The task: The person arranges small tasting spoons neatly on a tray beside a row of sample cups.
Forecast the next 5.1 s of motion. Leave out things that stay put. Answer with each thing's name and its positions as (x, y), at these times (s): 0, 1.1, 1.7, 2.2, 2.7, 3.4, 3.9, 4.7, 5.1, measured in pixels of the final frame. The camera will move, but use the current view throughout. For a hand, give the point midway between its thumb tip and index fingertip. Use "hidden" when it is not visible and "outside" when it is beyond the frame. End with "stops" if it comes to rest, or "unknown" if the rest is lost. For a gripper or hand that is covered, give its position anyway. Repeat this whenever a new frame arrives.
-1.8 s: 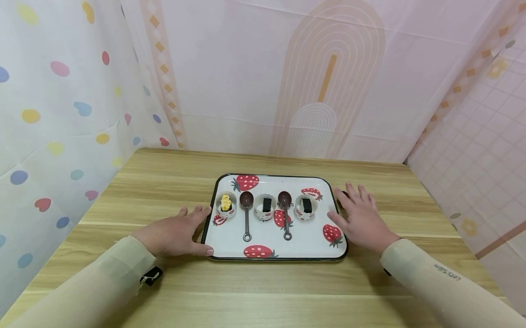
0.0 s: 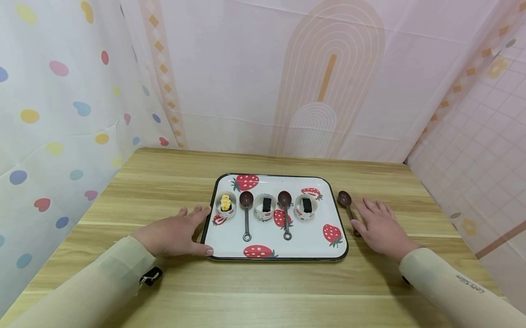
right hand: (339, 210) (341, 219) (341, 223) stops

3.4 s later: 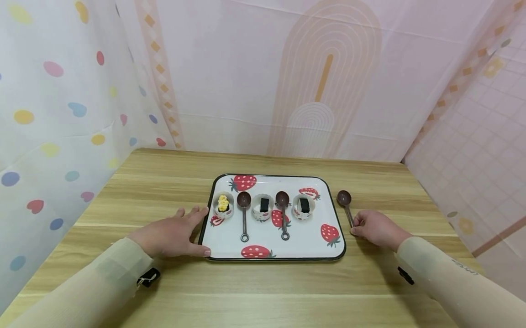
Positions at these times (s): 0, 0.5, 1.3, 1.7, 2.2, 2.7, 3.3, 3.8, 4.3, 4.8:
brown tasting spoon: (348, 210) (348, 210) (348, 209) (347, 207) (337, 204) (330, 209) (325, 212) (323, 214) stops
right hand: (340, 230) (341, 230) (341, 229) (338, 227) (328, 226) (320, 231) (315, 234) stops

